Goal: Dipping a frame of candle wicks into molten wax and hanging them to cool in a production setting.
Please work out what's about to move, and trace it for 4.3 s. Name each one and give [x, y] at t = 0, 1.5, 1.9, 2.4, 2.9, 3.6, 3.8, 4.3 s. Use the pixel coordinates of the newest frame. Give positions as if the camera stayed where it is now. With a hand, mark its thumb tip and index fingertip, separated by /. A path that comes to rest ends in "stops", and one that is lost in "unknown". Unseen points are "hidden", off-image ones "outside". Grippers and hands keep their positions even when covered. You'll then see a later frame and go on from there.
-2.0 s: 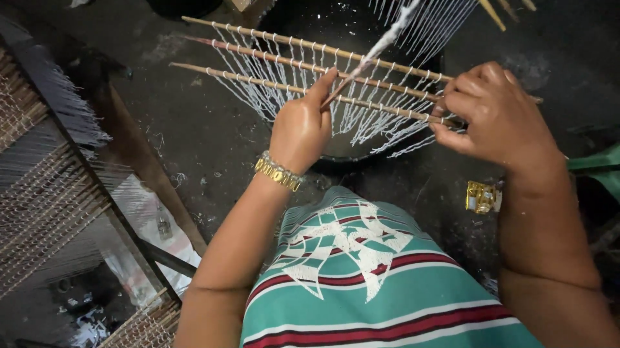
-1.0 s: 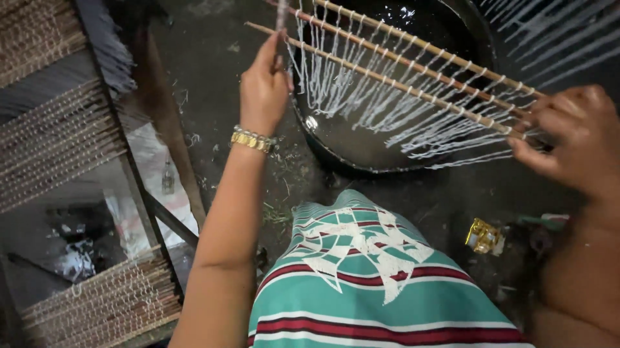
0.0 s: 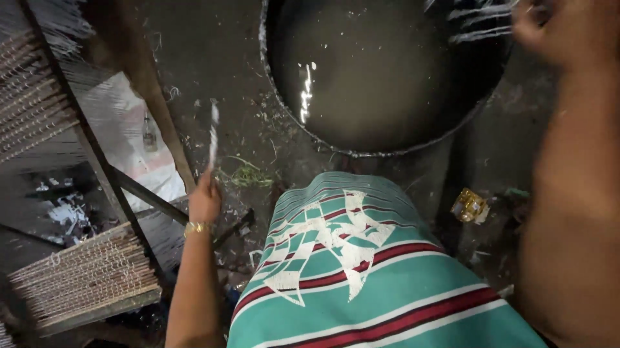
bunch of wooden rods with hanging wicks: hidden [394, 30] [379, 25] [370, 30] [373, 33] [369, 35] stops
wax-coated stick: [212, 155] [246, 193] [285, 145] [266, 180] [262, 198] stops
left hand: [214, 188]/[210, 167] [253, 216]/[250, 219] [277, 175]/[279, 164] [263, 204]/[264, 198] [260, 220]/[261, 218] stops

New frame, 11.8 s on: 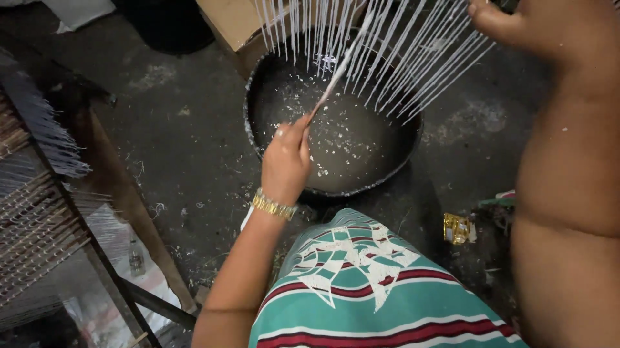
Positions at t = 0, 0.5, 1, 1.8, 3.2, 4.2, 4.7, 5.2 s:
bunch of wooden rods with hanging wicks: hidden hidden [386, 40] [385, 51] [388, 24] [389, 47] [384, 45] [384, 47]
wax-coated stick: [320, 102] [322, 132] [306, 123] [321, 117] [301, 149] [302, 119] [294, 169] [302, 152]
left hand: [305, 134]/[307, 117] [309, 152]/[314, 143] [292, 154]/[294, 138] [312, 135]/[315, 133] [286, 174]/[290, 170] [289, 140]/[290, 129] [288, 176]/[288, 182] [299, 160]/[297, 165]

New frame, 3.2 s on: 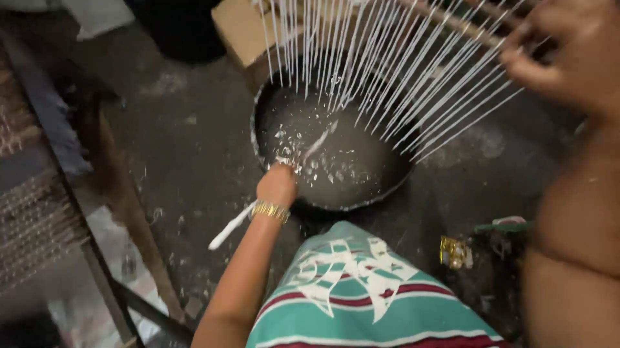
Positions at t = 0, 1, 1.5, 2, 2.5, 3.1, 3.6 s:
bunch of wooden rods with hanging wicks: [392, 48] [392, 69] [388, 67] [387, 70] [386, 68] [375, 81] [385, 76]
wax-coated stick: [303, 159] [307, 131] [296, 178] [304, 163] [317, 130] [315, 147] [294, 150]
left hand: [287, 183]/[292, 179] [294, 149]/[294, 139] [290, 184]/[289, 190] [301, 170]/[299, 175] [304, 158]/[304, 140] [305, 166]/[309, 163] [280, 181]/[283, 165]
right hand: [511, 40]/[524, 46] [504, 71]/[517, 63] [513, 66]/[523, 56] [513, 56]/[522, 42] [487, 67]/[497, 63] [485, 67]/[495, 55] [486, 60]/[491, 46]

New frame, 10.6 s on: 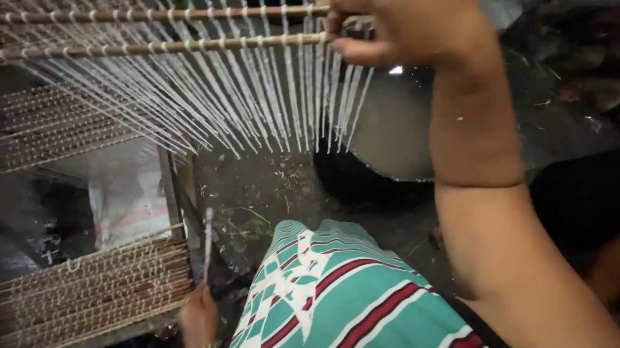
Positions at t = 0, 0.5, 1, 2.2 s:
bunch of wooden rods with hanging wicks: [208, 58] hidden hidden [86, 156]
wax-coated stick: [207, 259] [131, 320] outside [106, 306]
left hand: [206, 287]/[206, 280] outside outside [129, 332]/[117, 329]

